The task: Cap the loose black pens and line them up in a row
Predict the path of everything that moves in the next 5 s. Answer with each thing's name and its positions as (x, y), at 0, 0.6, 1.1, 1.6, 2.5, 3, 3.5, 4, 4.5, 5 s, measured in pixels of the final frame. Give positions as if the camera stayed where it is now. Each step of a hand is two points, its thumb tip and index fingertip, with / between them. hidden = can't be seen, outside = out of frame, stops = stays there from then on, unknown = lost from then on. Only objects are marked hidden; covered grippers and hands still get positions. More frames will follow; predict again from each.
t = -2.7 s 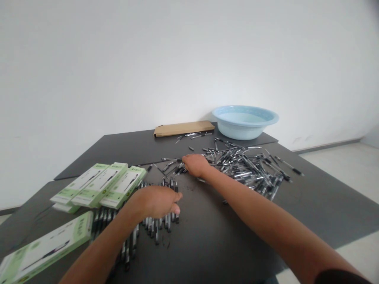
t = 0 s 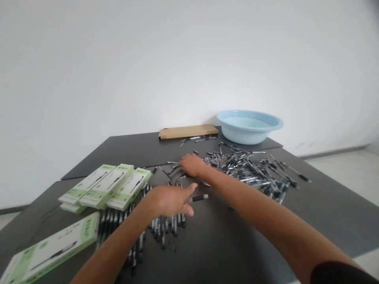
clear pen with black grip: (195, 199) (196, 202) (193, 199) (186, 190) (185, 188) (183, 185) (182, 183) (174, 176) (174, 175) (178, 178)
thin ink refill: hidden hidden (198, 170) (204, 170) (209, 169) (210, 175) (207, 174) (197, 163) (201, 159) (205, 165)
left hand: (191, 213)/(195, 183) (190, 217)/(196, 189) (187, 216)/(193, 189) (185, 205)/(189, 185) (185, 203)/(190, 190) (182, 201)/(187, 188) (181, 200)/(183, 187) (174, 190)/(178, 177) (173, 190)/(175, 169) (175, 195)/(179, 176)
right hand: (183, 167)/(183, 167) (181, 168)/(180, 168) (203, 167)/(201, 166) (207, 171)/(205, 171) (209, 172)/(208, 170) (199, 186)/(197, 181) (194, 190)/(193, 185) (205, 170)/(201, 169) (181, 168)/(183, 163) unknown

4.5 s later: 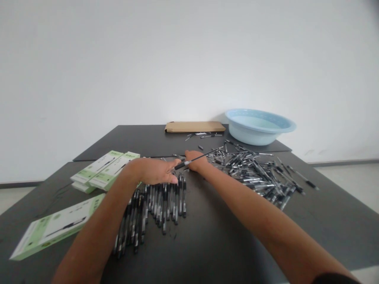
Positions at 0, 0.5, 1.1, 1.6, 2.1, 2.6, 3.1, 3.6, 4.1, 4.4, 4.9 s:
clear pen with black grip: (178, 166) (182, 170) (180, 170) (182, 171) (181, 171) (183, 172) (184, 173) (184, 174) (185, 175) (186, 176) (187, 178)
thin ink refill: (206, 154) (209, 160) (205, 159) (207, 161) (206, 161) (210, 162) (210, 164) (208, 165) (204, 167) (203, 169) (202, 172)
left hand: (177, 181)/(180, 161) (178, 186)/(183, 168) (178, 184)/(183, 167) (179, 184)/(179, 181) (178, 184)/(181, 178) (181, 185)/(176, 189) (180, 186)/(174, 190) (181, 186)/(174, 191) (181, 188)/(182, 184) (183, 189)/(186, 180) (183, 190)/(184, 188)

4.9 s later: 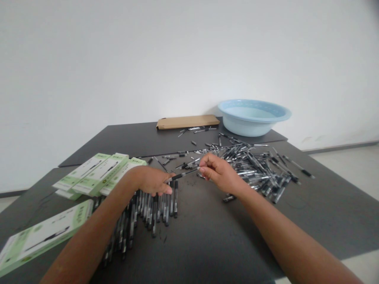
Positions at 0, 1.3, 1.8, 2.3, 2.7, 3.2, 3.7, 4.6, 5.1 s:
clear pen with black grip: (175, 177) (178, 181) (178, 181) (179, 181) (179, 182) (180, 183) stops
left hand: (171, 192)/(173, 188) (173, 195)/(178, 188) (173, 196)/(177, 185) (173, 196)/(178, 187) (174, 197)/(177, 187) stops
right hand: (201, 169)/(202, 170) (194, 179)/(194, 177) (193, 179)/(194, 178) (193, 180)/(193, 179) (193, 181)/(193, 181) (190, 187)/(190, 181) (194, 185)/(192, 183) stops

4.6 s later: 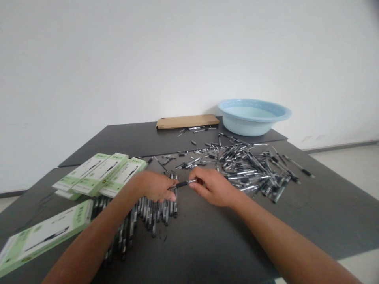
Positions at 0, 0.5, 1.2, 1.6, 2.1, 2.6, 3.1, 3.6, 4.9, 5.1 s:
left hand: (173, 199)/(174, 193) (173, 200)/(174, 195) (173, 200)/(173, 198) (174, 200)/(173, 198) (174, 200)/(170, 202) (174, 200)/(170, 201) (174, 200)/(170, 201) (173, 201)/(169, 201) (173, 201)/(176, 190) (173, 202)/(176, 191)
right hand: (191, 187)/(193, 185) (193, 186)/(193, 184) (192, 187)/(193, 185) (189, 190)/(191, 184) (190, 188)/(192, 187) (192, 188)/(192, 187) (190, 189)/(192, 187) (190, 188)/(191, 187) (226, 155)/(227, 156) (221, 162)/(223, 163)

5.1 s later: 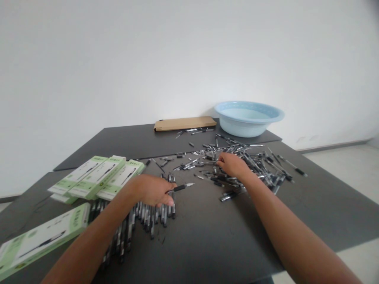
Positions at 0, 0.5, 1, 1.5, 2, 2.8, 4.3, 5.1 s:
clear pen with black grip: (178, 188) (177, 184) (176, 186) (173, 182) (171, 182) (174, 183) (178, 186) (177, 189)
clear and black pen cap: hidden hidden hidden hidden hidden (191, 157) (190, 183) (189, 185)
left hand: (171, 203)/(174, 193) (169, 199)/(174, 183) (170, 199)/(175, 182) (166, 196)/(171, 181) (165, 196)/(171, 183) (167, 197)/(173, 187) (171, 201)/(174, 191) (168, 202)/(173, 188)
right hand: (218, 162)/(220, 163) (215, 160)/(216, 159) (205, 154)/(206, 153) (185, 153)/(185, 149) (178, 157)/(178, 152) (194, 155)/(190, 149) (190, 185)/(190, 182) (188, 188)/(189, 188)

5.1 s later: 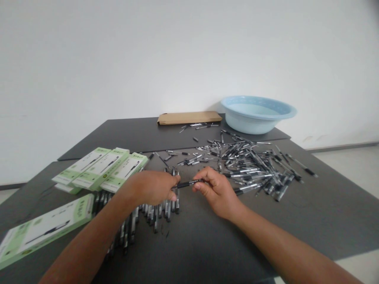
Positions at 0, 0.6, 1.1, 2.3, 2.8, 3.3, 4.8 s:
clear pen with black grip: (184, 185) (189, 188) (195, 183) (193, 200) stops
clear and black pen cap: (198, 181) (201, 184) (205, 170) (190, 178) stops
left hand: (173, 198)/(178, 183) (175, 198)/(181, 183) (183, 196)/(186, 171) (178, 190)/(178, 164) unknown
right hand: (195, 185)/(195, 184) (195, 191)/(194, 176) (199, 172)/(196, 174) (187, 180)/(194, 181) (200, 163)/(203, 164) (195, 163)/(194, 162) (177, 165)/(183, 167)

